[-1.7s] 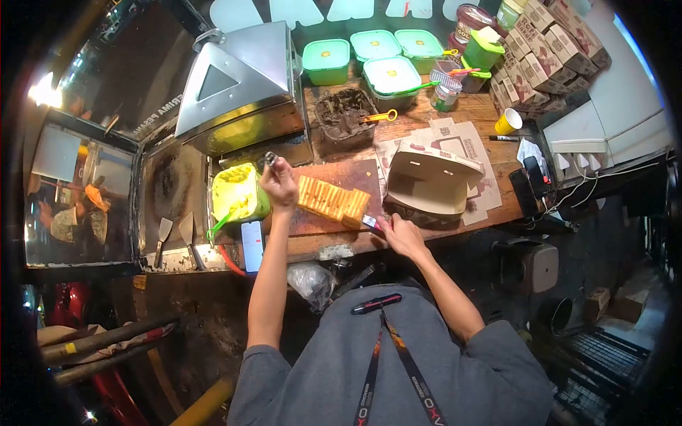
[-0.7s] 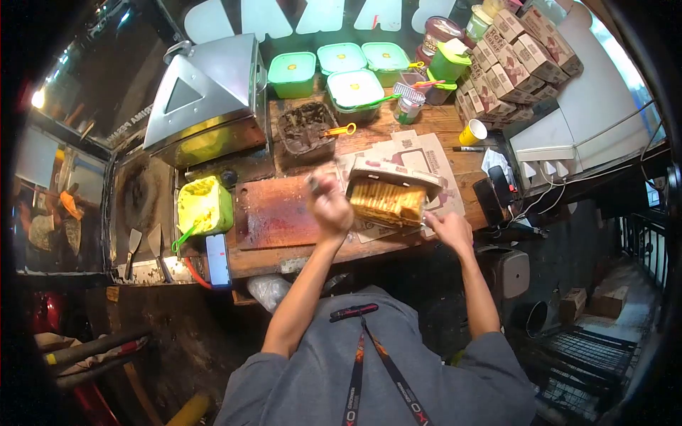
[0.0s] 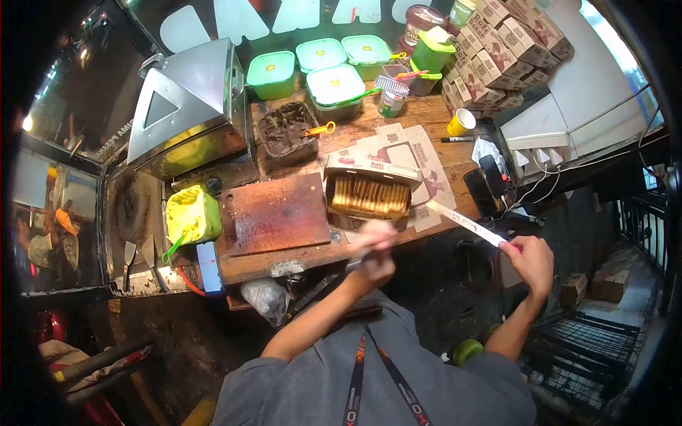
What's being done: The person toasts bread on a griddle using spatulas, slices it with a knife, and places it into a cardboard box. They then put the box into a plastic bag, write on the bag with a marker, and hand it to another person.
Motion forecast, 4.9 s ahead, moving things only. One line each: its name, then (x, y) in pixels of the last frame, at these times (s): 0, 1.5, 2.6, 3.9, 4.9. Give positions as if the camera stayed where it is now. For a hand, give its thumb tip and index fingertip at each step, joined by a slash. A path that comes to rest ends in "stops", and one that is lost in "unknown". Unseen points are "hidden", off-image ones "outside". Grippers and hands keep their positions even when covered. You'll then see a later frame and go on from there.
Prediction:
knife with pink handle: (474, 227) (287, 216) stops
metal tongs: (364, 259) (268, 221) stops
left hand: (381, 240)/(372, 237) (336, 196)/(326, 197) (369, 186)/(362, 180) unknown
right hand: (496, 244)/(503, 246) (410, 211)/(401, 200) (382, 179)/(382, 177) unknown

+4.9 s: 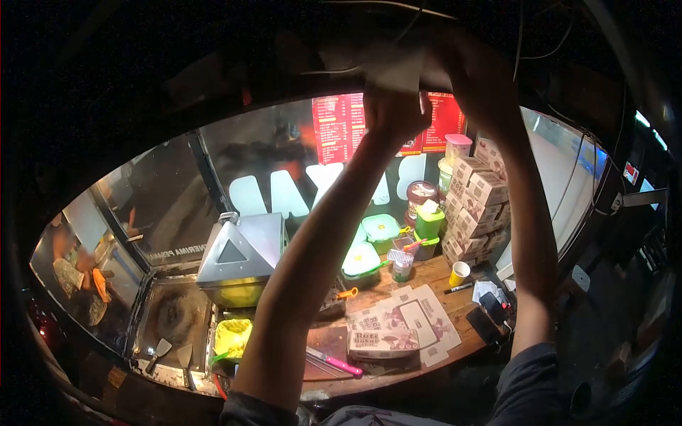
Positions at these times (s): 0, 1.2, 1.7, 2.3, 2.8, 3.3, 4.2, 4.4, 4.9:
white plastic bag: (396, 66) (410, 358) outside outside (421, 424) (498, 364) (471, 352) (469, 350) (451, 358)
left hand: (432, 101)/(415, 72) (373, 370)/(378, 365) (379, 422)/(381, 414) outside (400, 412)/(403, 412) (375, 380)/(357, 370) (368, 350)/(367, 352) (367, 345)/(367, 352) (360, 350)/(365, 353)
right hand: (431, 67)/(429, 55) (421, 339)/(428, 324) outside/(385, 416) outside outside (435, 360)/(429, 359) (414, 342)/(416, 341) (415, 343)/(418, 341) (418, 343)/(421, 340)

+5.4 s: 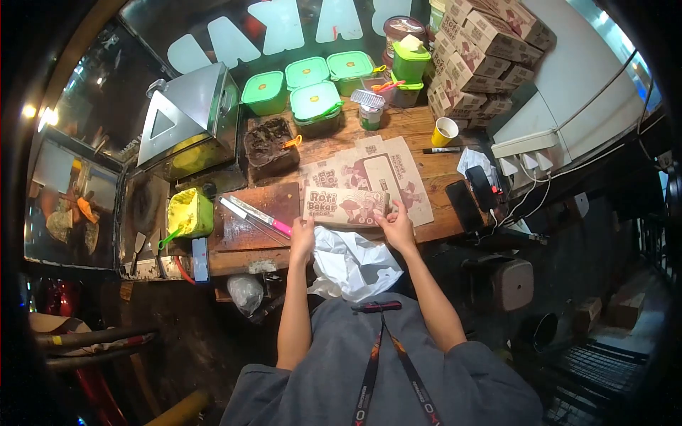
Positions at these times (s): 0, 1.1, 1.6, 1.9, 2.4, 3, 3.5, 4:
printed cardboard food box: (345, 208) (343, 203) (347, 200) (343, 200) (345, 206) (346, 204) (351, 204) (429, 261)
white plastic bag: (355, 263) (322, 258) (329, 275) (329, 275) (329, 275) (329, 275) (349, 276) (366, 265)
left hand: (312, 217)/(306, 216) (313, 197)/(310, 200) (330, 189)/(335, 188) (322, 192)/(312, 182) (324, 220)/(325, 209) (350, 222)/(354, 215) (316, 214)/(316, 215) (354, 239)/(341, 236)
right hand: (377, 218)/(392, 203) (379, 198)/(380, 198) (360, 190)/(360, 184) (362, 191)/(374, 176) (365, 202)/(386, 185) (366, 201)/(387, 186) (372, 199)/(372, 193) (463, 262)/(452, 254)

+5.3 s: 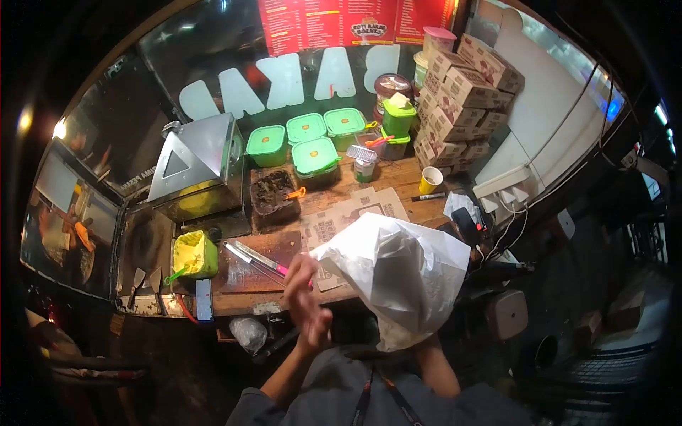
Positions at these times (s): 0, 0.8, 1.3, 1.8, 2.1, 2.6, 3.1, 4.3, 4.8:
printed cardboard food box: (403, 282) (367, 266) (376, 247) (380, 237) hidden hidden hidden hidden hidden
white plastic bag: (400, 275) (370, 265) (384, 245) (386, 232) (377, 218) (365, 230) (372, 247) (360, 263) (361, 275)
left hand: (335, 315)/(332, 269) (330, 261)/(331, 253) (338, 227)/(337, 225) (335, 219)/(339, 203) (320, 185)/(317, 182) (379, 255)/(376, 249) (381, 254)/(379, 245) (405, 253)/(407, 240) (393, 215)/(393, 199)
right hand: (418, 294)/(409, 284) (389, 265)/(398, 257) (397, 275)/(412, 262) (425, 247)/(423, 247) (426, 231)/(423, 229) (432, 238)/(428, 233) (397, 261)/(396, 259) (436, 203)/(434, 199) (433, 205)/(435, 203)

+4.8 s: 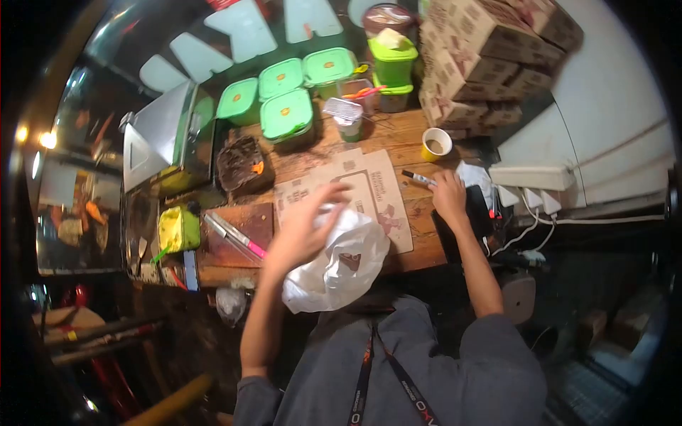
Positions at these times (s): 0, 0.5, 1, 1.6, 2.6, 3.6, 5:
white plastic bag: (339, 261) (339, 261) (339, 261) (330, 261) (331, 257) (331, 259) (407, 367)
black and white marker: (422, 180) (375, 239) (367, 186) (352, 238) (361, 233) (404, 209) (434, 193)
left hand: (342, 225)/(345, 200) (347, 254)/(339, 246) (339, 249)/(340, 261) (340, 278)/(342, 256) (339, 280)/(341, 257) (362, 266)/(353, 244) (384, 422)/(424, 317)
right hand: (432, 184)/(435, 181) (380, 240)/(380, 230) (362, 179)/(358, 193) (338, 238)/(335, 235) (347, 230)/(346, 228) (398, 197)/(395, 212) (473, 420)/(491, 402)

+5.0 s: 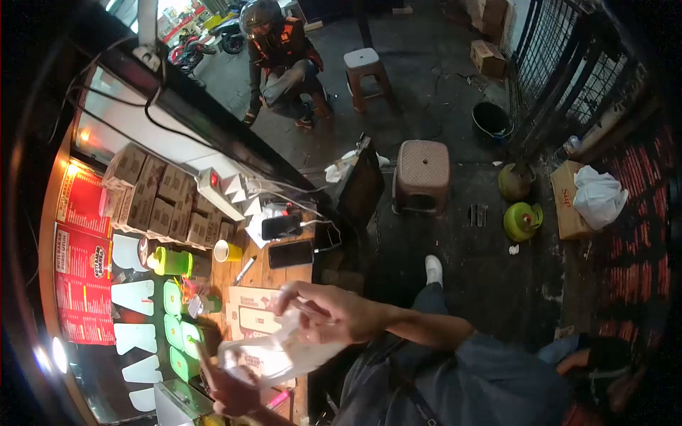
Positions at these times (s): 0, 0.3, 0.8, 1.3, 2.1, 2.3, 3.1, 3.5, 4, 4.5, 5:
white plastic bag: (279, 357) (420, 229) (475, 150) (473, 120) (473, 116) (472, 123) (465, 126) (477, 97) (450, 46) (372, 49) (354, 61)
white plastic bag marked 730: (600, 192) (600, 192) (600, 192) (600, 192) (600, 192) (594, 186) (593, 189) (614, 158) (544, 101) (456, 65) (417, 84)
white plastic bag with writing: hidden hidden hidden (596, 147) (599, 194) (595, 202) (595, 202) (595, 202) (595, 202) hidden hidden
left hand: (213, 394)/(196, 341) (342, 288)/(342, 241) (438, 139)/(443, 145) (435, 96)/(448, 103) (448, 80)/(448, 84) (450, 79)/(442, 84) (443, 81)/(438, 91) (455, 75)/(451, 78) (429, 32)/(421, 33) (363, 34)/(359, 36) (339, 47)/(338, 47)
right hand: (306, 332)/(284, 311) (391, 264)/(386, 251) (459, 180)/(457, 170) (565, 174)/(567, 178) (604, 203)/(603, 207) (616, 173)/(617, 173) (613, 168)/(614, 169) (626, 133)/(627, 130) (571, 63)/(569, 65) (455, 13)/(459, 19) (406, 27)/(411, 36)

